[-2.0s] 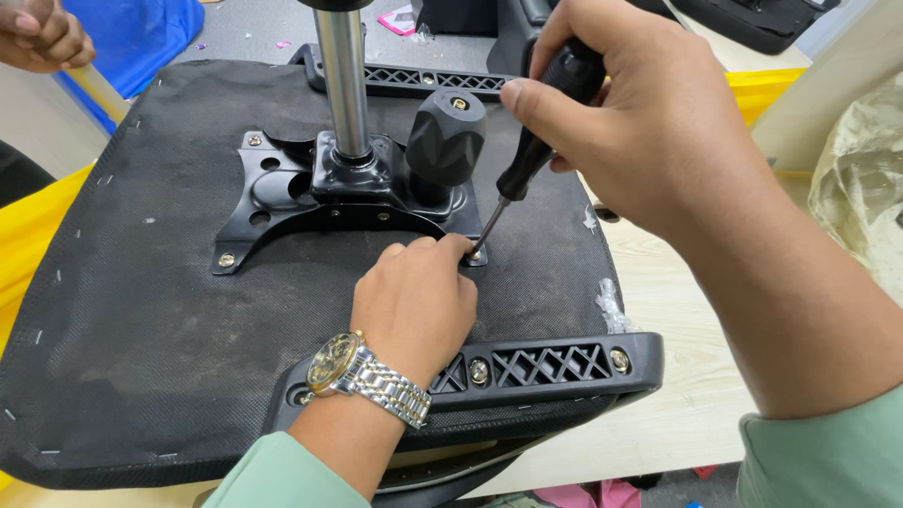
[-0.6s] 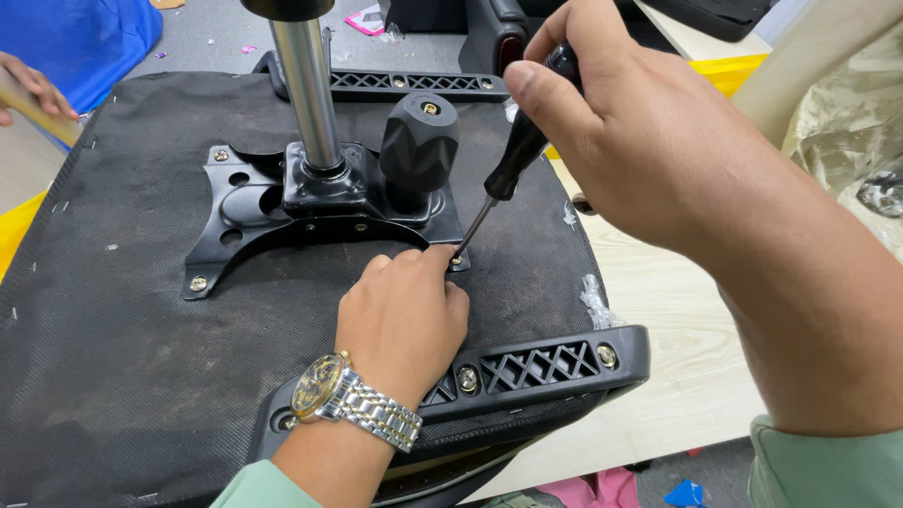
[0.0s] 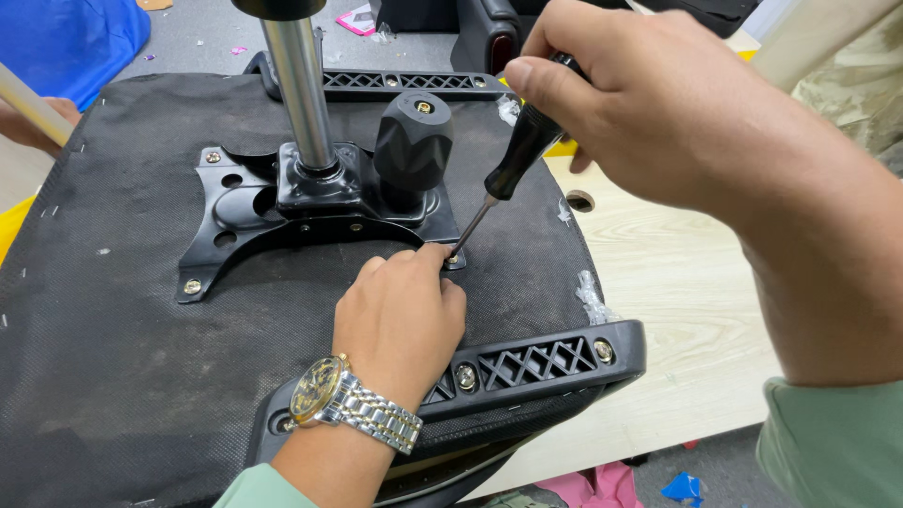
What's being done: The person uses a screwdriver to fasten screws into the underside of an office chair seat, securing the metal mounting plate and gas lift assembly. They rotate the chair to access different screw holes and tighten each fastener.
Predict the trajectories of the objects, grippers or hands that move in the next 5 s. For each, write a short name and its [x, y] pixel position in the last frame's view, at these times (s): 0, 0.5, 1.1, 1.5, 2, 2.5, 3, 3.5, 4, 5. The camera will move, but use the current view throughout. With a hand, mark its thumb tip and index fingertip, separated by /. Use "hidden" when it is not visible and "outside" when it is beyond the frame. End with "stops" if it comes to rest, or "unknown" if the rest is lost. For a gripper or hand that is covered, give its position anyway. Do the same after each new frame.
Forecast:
black-handled screwdriver: [514, 158] [512, 161] [506, 163] [519, 155] [541, 145] [518, 150] [517, 154] [529, 154] [520, 156] [516, 158]
left hand: [443, 280]/[444, 249] [448, 288]/[446, 249] [457, 285]/[444, 249] [572, 155]/[519, 109] [559, 153]/[528, 133] [540, 168]/[513, 124] [514, 167]/[527, 149] [541, 177]/[527, 154] [543, 180]/[522, 154] [549, 177]/[521, 153]
right hand: [530, 78]/[535, 76] [522, 88]/[546, 91] [545, 60]/[504, 72] [528, 50]/[549, 89] [550, 76]/[526, 9] [545, 90]/[573, 42] [579, 60]/outside [533, 81]/[564, 73] [544, 72]/[541, 59] [526, 94]/[557, 32]

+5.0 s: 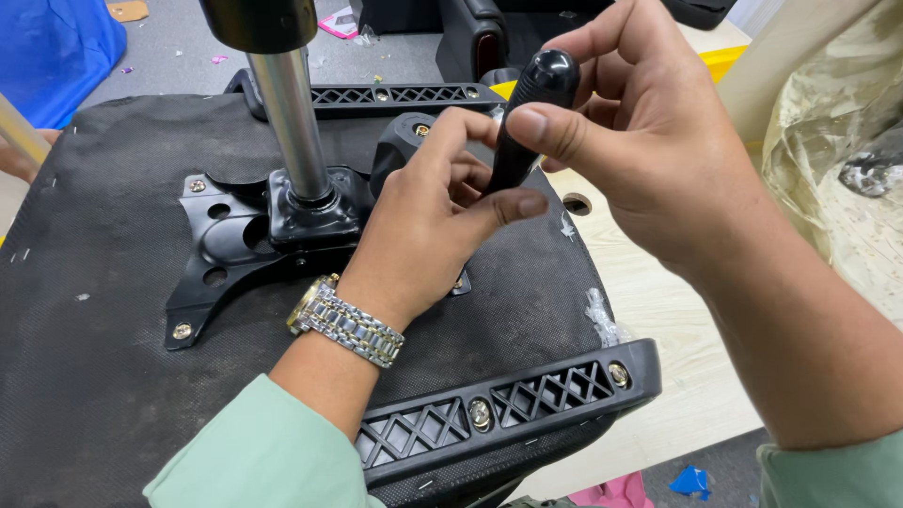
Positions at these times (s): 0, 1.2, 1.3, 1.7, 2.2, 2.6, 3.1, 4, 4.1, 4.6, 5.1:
left hand: [539, 191]/[511, 165] [535, 191]/[509, 189] [532, 187]/[513, 187] [520, 183]/[506, 169] [514, 176]/[509, 155] [528, 191]/[513, 174] [524, 187]/[504, 174] [506, 177]/[513, 176] [513, 184]/[510, 179] [505, 174]/[513, 159] [520, 188]/[519, 175]
right hand: [515, 110]/[545, 47] [501, 107]/[518, 70] [505, 91]/[501, 37] [528, 92]/[515, 41] [536, 99]/[496, 56] [513, 90]/[514, 36] [517, 91]/[531, 58] [546, 99]/[537, 59] [534, 101]/[541, 64] [536, 95]/[545, 42] [533, 107]/[537, 52]

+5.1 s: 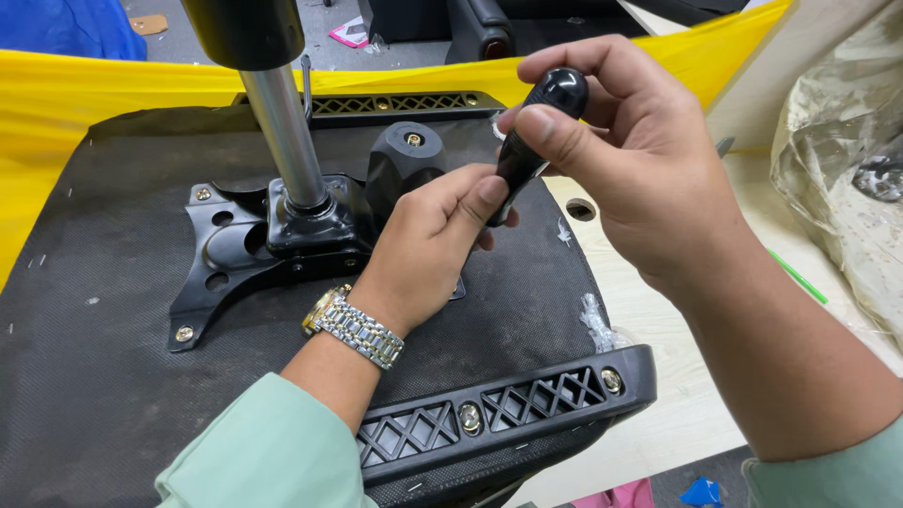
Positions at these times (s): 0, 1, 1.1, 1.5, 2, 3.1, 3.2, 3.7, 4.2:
black-handled screwdriver: [512, 172] [467, 184] [469, 187] [476, 183] [483, 189] [490, 193] [494, 190] [505, 186] [484, 185]
left hand: [515, 196]/[515, 182] [489, 215]/[457, 195] [490, 217]/[462, 202] [483, 211]/[472, 198] [491, 215]/[480, 196] [498, 232]/[493, 191] [497, 234]/[492, 192] [495, 224]/[501, 187] [487, 210]/[493, 192]
right hand: [523, 116]/[528, 60] [486, 119]/[512, 75] [486, 129]/[509, 57] [505, 99]/[498, 72] [492, 113]/[515, 70] [485, 138]/[489, 107] [493, 135]/[519, 118] [538, 131]/[524, 103] [542, 113]/[510, 56]

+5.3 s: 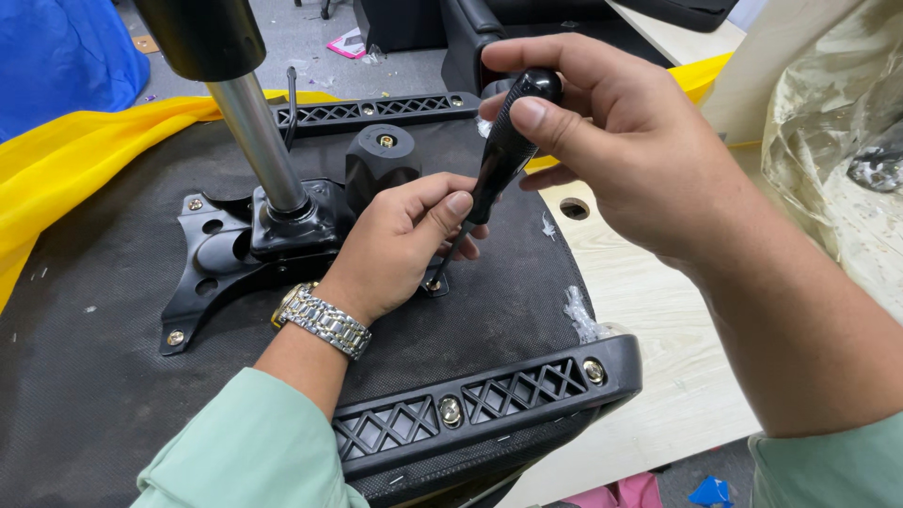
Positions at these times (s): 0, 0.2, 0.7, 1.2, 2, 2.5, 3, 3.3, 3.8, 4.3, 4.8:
black-handled screwdriver: [492, 181] [500, 184] [631, 182] [608, 305] [610, 323] [587, 369] [559, 220] [538, 205] [576, 221] [583, 253] [612, 271]
black office chair seat with armrests and gas lift: [289, 295] [289, 295] [289, 295] [289, 295] [296, 316] [283, 317] [285, 326] [289, 317] [305, 308] [328, 297] [332, 306]
left hand: [467, 196]/[492, 197] [470, 194]/[494, 204] [436, 292]/[434, 269] [418, 313]/[417, 286] [424, 356]/[371, 371] [325, 376]/[285, 398] [371, 323]/[298, 287] [391, 342]/[338, 297] [366, 321]/[317, 292] [297, 319]/[272, 272] [307, 330]/[281, 285]
right hand: [512, 115]/[500, 64] [503, 121]/[526, 109] [623, 49]/[624, 59] [508, 276]/[539, 213] [526, 268]/[553, 307] [492, 322]/[514, 362] [501, 189]/[528, 146] [487, 171]/[497, 149] [514, 193]/[525, 176] [547, 256]/[563, 230] [530, 244]/[542, 242]

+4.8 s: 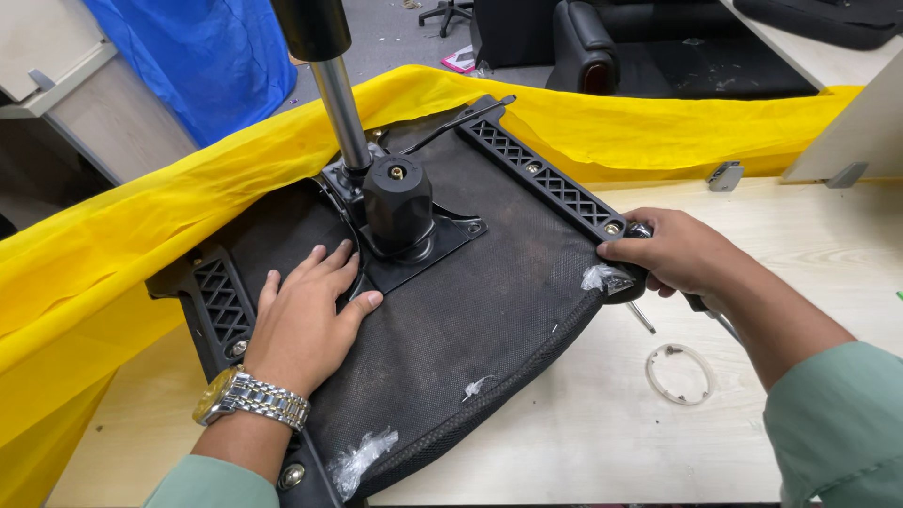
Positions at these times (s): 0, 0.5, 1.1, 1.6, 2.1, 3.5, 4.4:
black-handled screwdriver: [684, 289] [771, 344] [699, 356] [766, 406] [731, 353] [528, 242] [516, 177]
black office chair seat with armrests and gas lift: [388, 271] [408, 294] [404, 303] stops
left hand: [375, 298]/[360, 257] [379, 332]/[366, 282] [461, 257]/[437, 259] [483, 315]/[467, 261] [483, 310]/[462, 257] [492, 312]/[479, 255] [489, 309]/[485, 266]
right hand: [595, 250]/[611, 250] [639, 300]/[663, 304] [684, 367]/[683, 360] [664, 382]/[677, 379] [675, 304]/[677, 305] [495, 270]/[518, 251] [511, 158]/[518, 84]

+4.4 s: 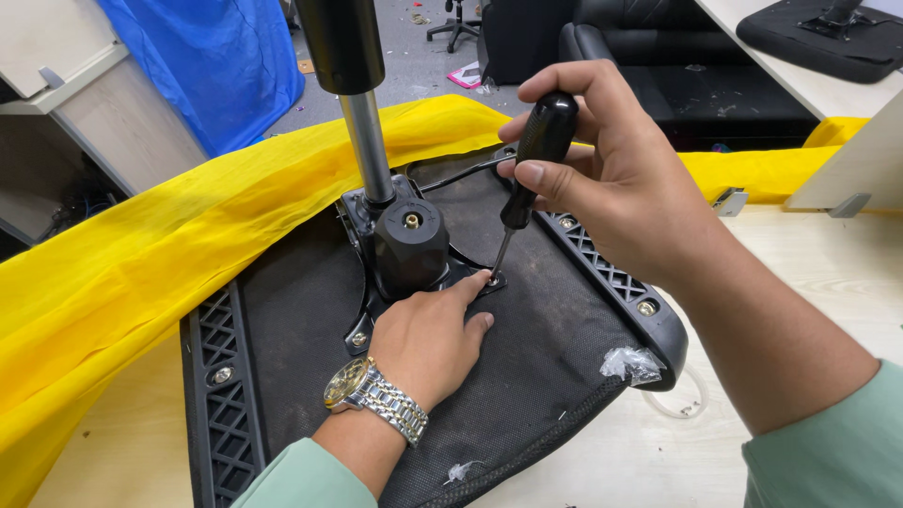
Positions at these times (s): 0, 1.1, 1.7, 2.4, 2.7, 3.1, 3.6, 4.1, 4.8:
black-handled screwdriver: [525, 190] [505, 206] [510, 217] [501, 213] [502, 188] [513, 200] [491, 194] [502, 193] [509, 216]
small silver screw: [492, 279] [491, 282] [495, 307] stops
left hand: [487, 319]/[484, 276] [499, 327]/[482, 277] [521, 279]/[486, 246] [526, 224]/[501, 191] [532, 225]/[506, 207] [531, 218]/[501, 197] [517, 214]/[494, 198] [521, 195]/[486, 199] [518, 215]/[490, 188]
right hand: [522, 172]/[531, 101] [485, 174]/[502, 126] [503, 125]/[535, 149] [489, 151]/[479, 121] [470, 192]/[477, 154] [503, 152]/[479, 107] [510, 159]/[482, 101] [496, 174]/[515, 125] [527, 129]/[541, 141]

